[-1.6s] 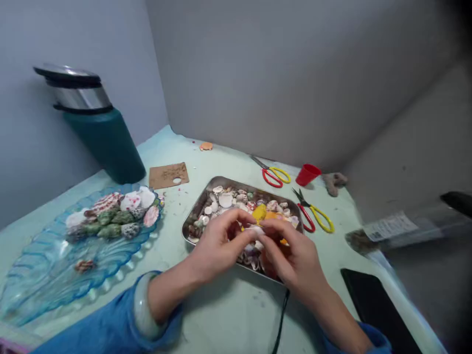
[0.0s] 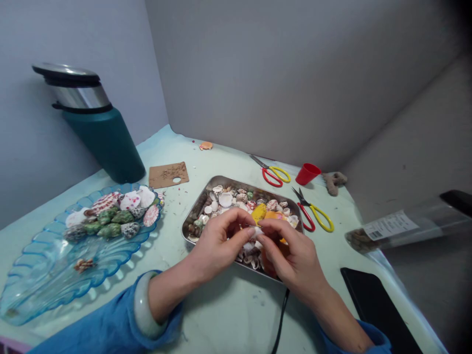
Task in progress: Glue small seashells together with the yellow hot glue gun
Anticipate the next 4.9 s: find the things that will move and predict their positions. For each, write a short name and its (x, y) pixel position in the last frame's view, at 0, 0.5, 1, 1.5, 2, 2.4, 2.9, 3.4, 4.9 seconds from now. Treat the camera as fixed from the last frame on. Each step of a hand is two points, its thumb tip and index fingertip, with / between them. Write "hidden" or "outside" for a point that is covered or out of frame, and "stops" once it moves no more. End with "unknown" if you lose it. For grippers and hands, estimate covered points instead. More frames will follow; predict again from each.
right hand: (263, 238)/(260, 230) (264, 238)/(260, 230) (263, 238)/(259, 230) (264, 238)/(259, 229) (263, 238)/(260, 230) (263, 239)/(259, 231) (263, 238)/(259, 231) (263, 237)/(259, 229) (263, 238)/(261, 240)

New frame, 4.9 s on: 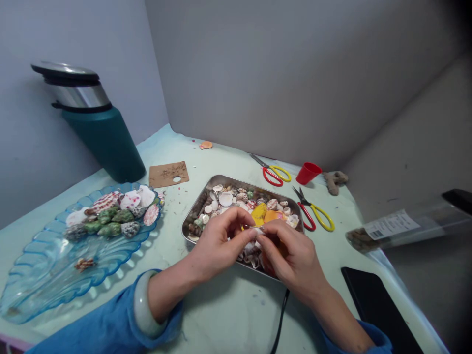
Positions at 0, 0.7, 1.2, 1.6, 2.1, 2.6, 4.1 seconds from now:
left hand: (259, 230)/(253, 228) (258, 232)/(255, 233) (258, 231)/(254, 234) (257, 231)/(253, 231) (255, 230)/(252, 228) (250, 229)/(250, 220) (257, 230)/(251, 216)

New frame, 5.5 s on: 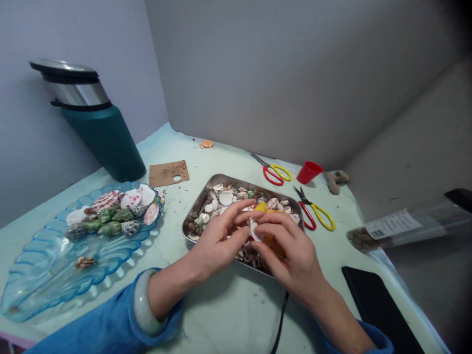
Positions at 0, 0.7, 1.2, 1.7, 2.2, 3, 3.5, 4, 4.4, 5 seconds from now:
left hand: (251, 229)/(254, 203) (249, 229)/(255, 202) (253, 228)/(256, 204) (256, 226)/(257, 224) (256, 224)/(255, 220) (259, 229)/(252, 221) (255, 224)/(252, 220) (258, 228)/(252, 222) (256, 227)/(255, 220) (255, 234)/(261, 228)
right hand: (260, 242)/(257, 234) (259, 238)/(260, 222) (258, 242)/(259, 219) (258, 242)/(259, 221) (258, 243)/(259, 221) (262, 241)/(261, 217) (261, 241)/(262, 217) (259, 243)/(262, 219) (258, 244)/(260, 220) (259, 249)/(258, 225)

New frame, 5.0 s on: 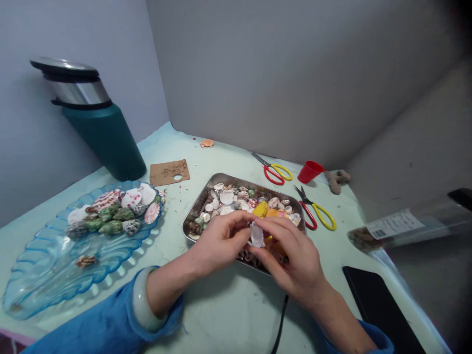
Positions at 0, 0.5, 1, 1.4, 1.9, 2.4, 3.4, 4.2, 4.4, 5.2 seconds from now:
left hand: (256, 233)/(262, 227) (252, 236)/(264, 226) (256, 230)/(265, 224) (255, 232)/(266, 224) (257, 225)/(264, 215) (256, 225)/(263, 216) (253, 222)/(248, 218) (261, 228)/(255, 224) (261, 227)/(257, 224) (258, 228)/(255, 228)
right hand: (259, 248)/(258, 224) (257, 248)/(256, 225) (260, 244)/(258, 219) (259, 246)/(256, 222) (263, 241)/(262, 217) (264, 240)/(263, 215) (263, 237)/(263, 220) (271, 233)/(264, 228) (272, 232)/(263, 232) (265, 235)/(263, 245)

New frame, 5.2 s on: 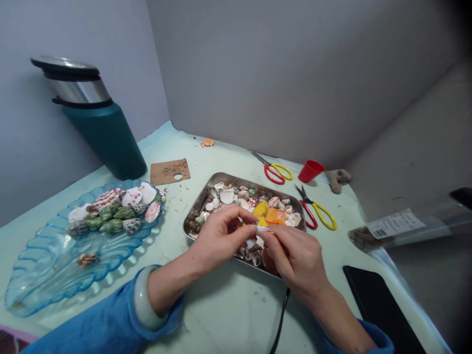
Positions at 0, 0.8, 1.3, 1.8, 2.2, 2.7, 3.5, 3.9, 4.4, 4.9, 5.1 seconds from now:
left hand: (258, 227)/(256, 227) (263, 231)/(255, 227) (263, 231)/(259, 228) (259, 231)/(258, 227) (259, 231)/(258, 226) (260, 233)/(257, 226) (260, 231)/(253, 230) (261, 233)/(253, 232) (262, 232)/(253, 227) stops
right hand: (266, 234)/(263, 244) (265, 235)/(262, 244) (266, 233)/(262, 233) (263, 235)/(262, 224) (260, 239)/(259, 220) stops

